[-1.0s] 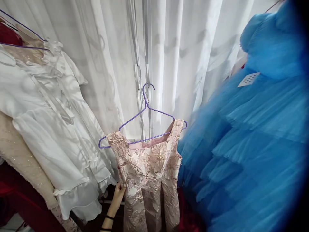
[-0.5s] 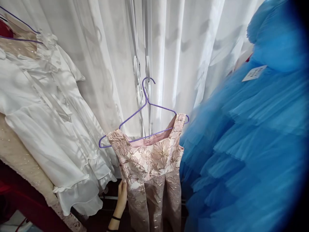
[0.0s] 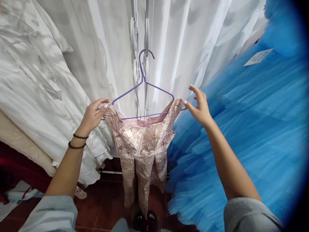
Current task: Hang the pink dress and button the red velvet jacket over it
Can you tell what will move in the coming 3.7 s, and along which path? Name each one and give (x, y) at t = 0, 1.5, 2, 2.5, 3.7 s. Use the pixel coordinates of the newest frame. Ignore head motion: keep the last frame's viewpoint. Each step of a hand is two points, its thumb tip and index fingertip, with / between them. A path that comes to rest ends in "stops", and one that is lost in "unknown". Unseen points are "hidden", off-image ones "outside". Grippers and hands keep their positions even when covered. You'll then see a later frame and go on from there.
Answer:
pink brocade dress: (144, 150) (144, 196) (144, 196) (139, 184) (145, 155)

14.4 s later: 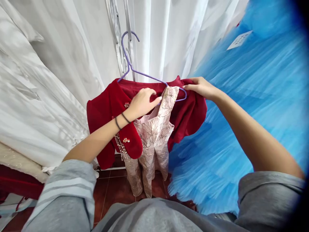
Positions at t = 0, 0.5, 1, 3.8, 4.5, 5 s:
red velvet jacket: (130, 113) (133, 106) (140, 118) (142, 119) (143, 121) (141, 119)
left hand: (158, 97)/(154, 98) (164, 89)/(161, 94) (150, 81)/(149, 93) (129, 100)/(132, 101) (133, 97)/(133, 99) (126, 122)/(124, 119)
right hand: (182, 88)/(180, 88) (172, 99)/(169, 90) (176, 103)/(178, 94) (137, 161)/(137, 159) (123, 144)/(122, 132) (142, 156)/(143, 151)

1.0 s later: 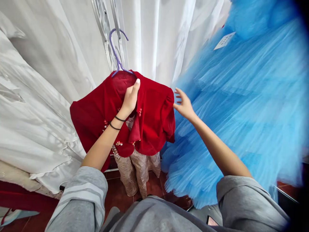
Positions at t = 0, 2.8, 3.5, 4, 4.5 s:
left hand: (142, 80)/(141, 92) (121, 100)/(125, 101) (125, 97)/(126, 98) (119, 122)/(117, 119) (108, 104)/(109, 99)
right hand: (169, 102)/(170, 93) (132, 160)/(132, 159) (116, 145)/(115, 132) (137, 156)/(138, 151) (148, 148)/(152, 154)

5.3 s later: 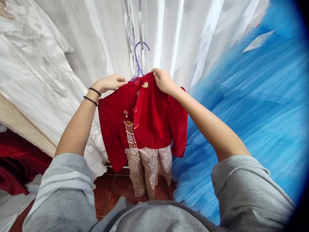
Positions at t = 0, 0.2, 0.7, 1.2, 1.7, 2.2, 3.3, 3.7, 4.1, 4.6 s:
left hand: (129, 85)/(124, 89) (125, 87)/(123, 93) (135, 102)/(137, 105) (142, 101)/(147, 96) (136, 124)/(132, 124) (125, 104)/(124, 104) (138, 102)/(135, 102) (139, 120)/(132, 111) (127, 122)/(125, 121) (126, 117)/(123, 117)
right hand: (154, 71)/(151, 74) (151, 82)/(149, 77) (141, 129)/(147, 116) (129, 132)/(127, 124) (155, 150)/(156, 151) (161, 143)/(167, 147) (148, 107)/(152, 105) (141, 103)/(139, 105) (140, 108)/(135, 105) (146, 150)/(146, 152)

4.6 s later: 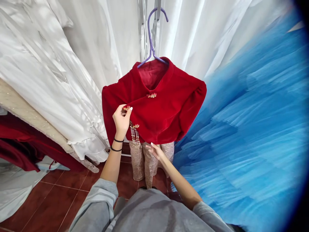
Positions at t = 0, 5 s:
left hand: (131, 107)/(128, 106) (102, 104)/(91, 90)
right hand: (150, 142)/(150, 144) (185, 109)/(184, 111)

